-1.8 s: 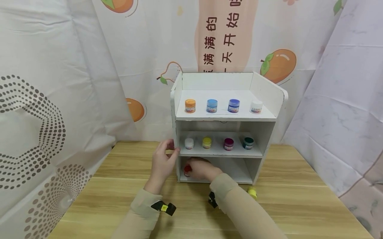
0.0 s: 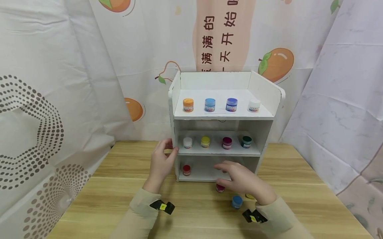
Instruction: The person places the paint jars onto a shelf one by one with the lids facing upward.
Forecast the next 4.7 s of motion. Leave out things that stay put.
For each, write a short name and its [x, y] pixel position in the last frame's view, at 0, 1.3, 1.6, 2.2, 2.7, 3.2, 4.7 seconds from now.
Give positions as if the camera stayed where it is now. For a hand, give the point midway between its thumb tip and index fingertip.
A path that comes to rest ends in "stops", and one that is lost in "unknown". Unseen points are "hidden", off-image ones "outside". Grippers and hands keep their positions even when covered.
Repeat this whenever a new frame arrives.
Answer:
right hand: [219, 176] [237, 193] [237, 202] [237, 205] [237, 203] [239, 196] [238, 204]

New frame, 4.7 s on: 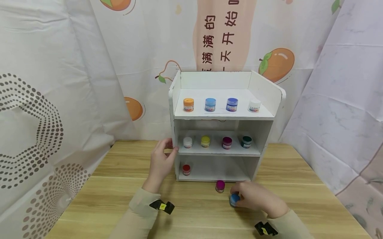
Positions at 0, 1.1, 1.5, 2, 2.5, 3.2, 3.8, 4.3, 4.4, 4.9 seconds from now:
light blue paint jar: [235, 200] [230, 193] [219, 184] [209, 177] [203, 169] stops
right hand: [237, 204] [231, 196] [221, 187] [211, 180] [206, 172] [205, 170] [205, 172] [206, 168] [208, 168] [216, 170]

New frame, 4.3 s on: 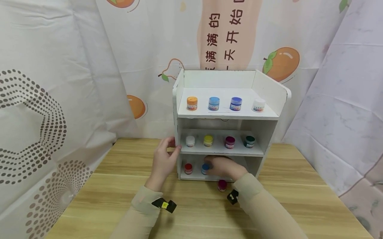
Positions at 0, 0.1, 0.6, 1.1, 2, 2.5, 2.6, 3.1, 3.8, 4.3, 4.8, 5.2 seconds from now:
right hand: [208, 168] [210, 167] [218, 170] [225, 172] [227, 180] [225, 186] stops

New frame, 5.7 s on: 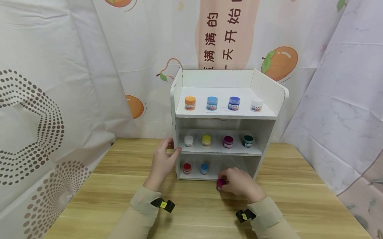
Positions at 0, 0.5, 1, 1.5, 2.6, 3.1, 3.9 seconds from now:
magenta paint jar: [221, 184] [226, 179] [227, 177] [225, 172] [222, 168] stops
right hand: [224, 187] [228, 182] [230, 180] [228, 173] [226, 169] stops

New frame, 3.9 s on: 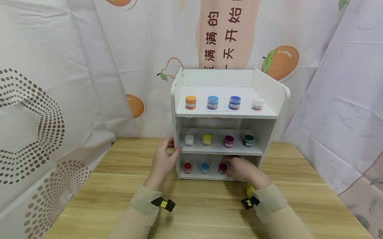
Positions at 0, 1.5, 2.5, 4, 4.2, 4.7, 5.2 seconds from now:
yellow paint jar: [251, 191] [251, 191] [251, 191] [250, 191] [251, 192] [250, 188] [247, 183]
right hand: [229, 169] [248, 172] [258, 178] [253, 189] [253, 189] [253, 186] [250, 183]

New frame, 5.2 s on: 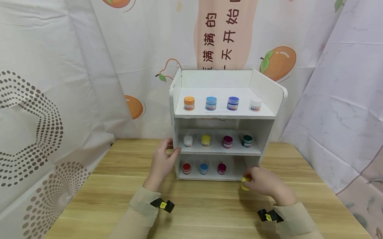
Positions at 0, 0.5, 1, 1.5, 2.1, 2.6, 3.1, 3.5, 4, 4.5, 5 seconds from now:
yellow paint jar: [245, 183] [240, 186] [239, 188] stops
right hand: [248, 183] [244, 187] [243, 190] [243, 189] [246, 187] [245, 189] [243, 192] [244, 193] [241, 186] [241, 189] [242, 192]

